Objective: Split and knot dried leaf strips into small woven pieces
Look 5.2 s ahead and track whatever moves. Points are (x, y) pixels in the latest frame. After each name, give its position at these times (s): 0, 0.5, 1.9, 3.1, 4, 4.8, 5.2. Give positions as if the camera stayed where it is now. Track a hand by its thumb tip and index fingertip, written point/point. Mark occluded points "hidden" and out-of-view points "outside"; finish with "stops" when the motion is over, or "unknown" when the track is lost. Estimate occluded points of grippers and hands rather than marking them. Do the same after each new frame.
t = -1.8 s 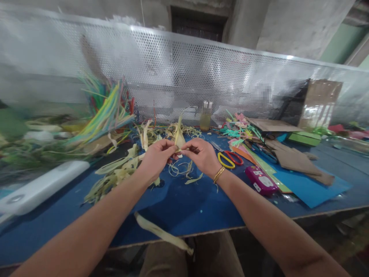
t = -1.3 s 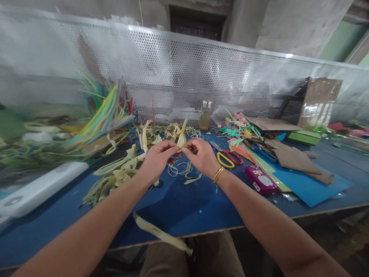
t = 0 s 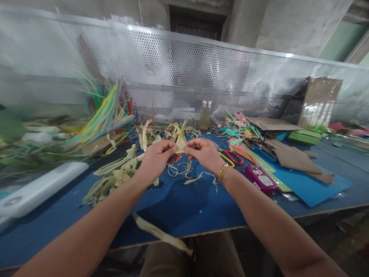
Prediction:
pale dried husk piece: (181, 142) (182, 140) (167, 134) (169, 134) (170, 135) (168, 134) (156, 134)
yellow and red scissors: (229, 157) (229, 157) (220, 162) (193, 168) (190, 165) (188, 163) (182, 138)
left hand: (181, 149)/(180, 150) (182, 149)/(178, 151) (167, 141)/(162, 141) (167, 138)/(159, 138) (168, 139)/(157, 140) (166, 139)/(155, 138) (158, 135)/(151, 134)
right hand: (184, 149)/(186, 149) (182, 146)/(185, 147) (219, 177)/(214, 161) (188, 174)/(191, 164) (185, 170)/(189, 162) (184, 167)/(187, 159) (178, 139)/(183, 137)

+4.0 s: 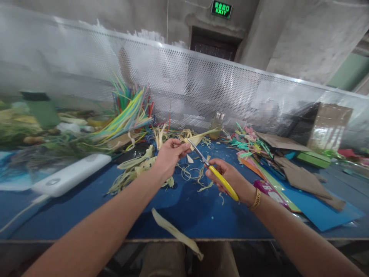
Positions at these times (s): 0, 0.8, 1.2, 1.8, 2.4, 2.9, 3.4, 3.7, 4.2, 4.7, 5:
pale dried husk piece: (193, 141) (191, 140) (180, 139) (187, 145) (202, 148) (207, 153) (209, 159) (207, 158) (215, 153) (203, 157) (214, 148)
yellow and red scissors: (213, 170) (211, 168) (205, 145) (230, 163) (260, 168) stops
cross-shaped woven leaf piece: (207, 164) (207, 164) (207, 164) (207, 164) (207, 164) (207, 164) (207, 164) (207, 164) (207, 164) (197, 155) (203, 154)
left hand: (191, 145)/(180, 144) (189, 144)/(179, 142) (182, 140)/(175, 138) (190, 147)/(186, 144) (206, 151)/(203, 148) (211, 158)/(209, 151) (208, 161)/(207, 160) (208, 162)/(207, 160) (204, 163)/(201, 159) (206, 163)/(204, 163) (208, 158)/(206, 160)
right hand: (205, 175)/(206, 168) (204, 172)/(205, 165) (199, 146)/(201, 144) (228, 164)/(231, 159) (204, 157)/(205, 153) (212, 155)/(212, 156) (211, 159)/(211, 161) (210, 161)/(209, 163) (217, 154)/(217, 155) (207, 158)/(205, 160) (219, 151)/(217, 152)

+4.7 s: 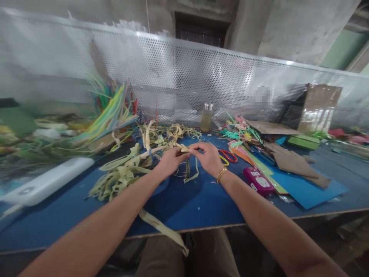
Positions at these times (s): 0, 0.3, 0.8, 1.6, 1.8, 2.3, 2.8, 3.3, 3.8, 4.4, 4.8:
pale dried husk piece: (187, 150) (196, 140) (190, 146) (188, 147) (187, 147) (188, 148) (188, 149) (192, 147) (190, 150) (194, 148) (189, 149)
cross-shaped woven leaf piece: (183, 148) (187, 147) (187, 146) (186, 146) (184, 145) (186, 146) (186, 148) (189, 149) (192, 148) (195, 145) (191, 147)
left hand: (191, 155)/(189, 156) (191, 150)/(189, 153) (192, 152)/(191, 150) (189, 152)/(187, 153) (189, 151)/(185, 153) (191, 152)/(188, 154) (193, 153)/(189, 155) (193, 151)/(188, 152) (194, 158)/(191, 165) (196, 153)/(197, 153) (194, 152)/(190, 154)
right hand: (191, 150)/(189, 152) (200, 143)/(199, 143) (195, 148)/(195, 150) (194, 150)/(194, 151) (193, 150)/(193, 149) (194, 151)/(194, 152) (193, 148)/(192, 152) (196, 145)/(196, 149) (194, 148)/(194, 151) (197, 146)/(196, 149) (194, 148)/(193, 150)

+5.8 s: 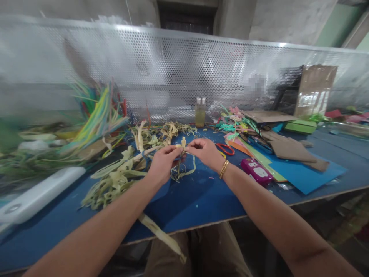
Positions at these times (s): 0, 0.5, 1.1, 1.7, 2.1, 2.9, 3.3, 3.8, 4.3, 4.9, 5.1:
pale dried husk piece: (182, 148) (184, 149) (185, 149) (183, 148) (180, 147) (161, 135) (131, 118) (129, 121) (150, 129) (133, 123) (137, 124)
cross-shaped woven leaf piece: (183, 145) (186, 146) (186, 146) (185, 146) (183, 144) (165, 137) (133, 120) (131, 121) (152, 129) (135, 123) (139, 125)
thin pale leaf fiber: (179, 170) (179, 170) (179, 170) (179, 170) (179, 170) (174, 167) (181, 148) (185, 157) (187, 161) (180, 165) (180, 165)
left hand: (184, 148)/(182, 151) (186, 150)/(184, 151) (184, 147)/(183, 148) (187, 152)/(184, 152) (183, 150)/(179, 151) (165, 138)/(162, 138) (130, 121)/(127, 122) (128, 123)/(126, 122) (149, 132)/(148, 131) (133, 125)/(129, 126) (136, 127)/(134, 127)
right hand: (187, 149)/(188, 151) (188, 149)/(188, 149) (188, 149)/(189, 150) (188, 148)/(188, 149) (185, 147)/(186, 148) (176, 168)/(180, 167) (188, 152)/(188, 153) (193, 147)/(193, 140) (196, 139)/(197, 141) (205, 137)/(205, 138) (195, 145)/(196, 144)

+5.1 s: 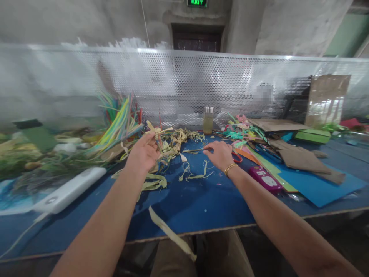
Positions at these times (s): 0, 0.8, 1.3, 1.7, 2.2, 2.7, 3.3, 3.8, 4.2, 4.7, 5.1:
pale dried husk piece: (155, 132) (145, 127) (162, 142) (163, 150) (148, 138) (163, 137) (175, 136) (166, 140) (187, 149) (184, 149) (189, 155)
cross-shaped woven leaf piece: (157, 132) (147, 128) (163, 144) (163, 151) (149, 139) (165, 137) (176, 136) (168, 141) (189, 149) (186, 149) (191, 158)
fine binding thread: hidden (166, 154) (189, 143) (190, 144) (213, 135) (208, 137) (202, 137) (203, 136) (192, 148) (194, 148) (190, 153)
left hand: (154, 133)/(152, 134) (144, 129)/(143, 129) (161, 143)/(158, 142) (161, 149)/(162, 148) (149, 137)/(151, 137) (170, 143)/(169, 142) (176, 138)/(175, 136) (165, 139)/(164, 137) (188, 148)/(187, 148) (185, 149)/(182, 148) (192, 160)/(190, 161)
right hand: (204, 151)/(204, 151) (167, 155)/(168, 156) (192, 140)/(194, 143) (194, 138)/(196, 144) (229, 122)/(232, 126) (215, 135)/(214, 136) (213, 139)/(212, 140) (216, 132)/(216, 134) (194, 148)/(193, 149) (197, 144)/(197, 145) (191, 153)/(193, 154)

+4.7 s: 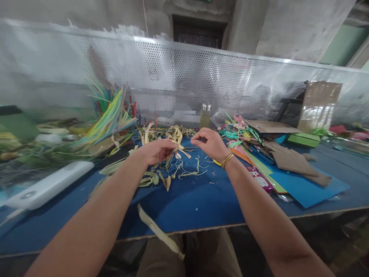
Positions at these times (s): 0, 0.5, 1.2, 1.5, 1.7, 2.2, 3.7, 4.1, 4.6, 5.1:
pale dried husk piece: (178, 146) (183, 153) (181, 145) (181, 147) (183, 151) (184, 143) (183, 143) (187, 145) (186, 149) (188, 151)
cross-shaped woven leaf piece: (180, 147) (184, 156) (183, 146) (182, 148) (184, 154) (186, 145) (184, 145) (189, 146) (188, 149) (189, 152)
left hand: (179, 147)/(176, 145) (185, 158)/(183, 159) (181, 146)/(178, 146) (181, 148)/(178, 150) (184, 154)/(182, 156) (186, 146)/(183, 146) (188, 144)/(184, 146) (181, 143)/(185, 144) (181, 145)/(182, 146) (187, 147)/(187, 147)
right hand: (191, 142)/(191, 143) (184, 151)/(187, 152) (189, 147)/(190, 149) (188, 149)/(189, 152) (188, 148)/(190, 150) (191, 147)/(192, 149) (190, 145)/(191, 147) (193, 146)/(195, 147) (192, 150)/(194, 151) (191, 153)/(192, 155)

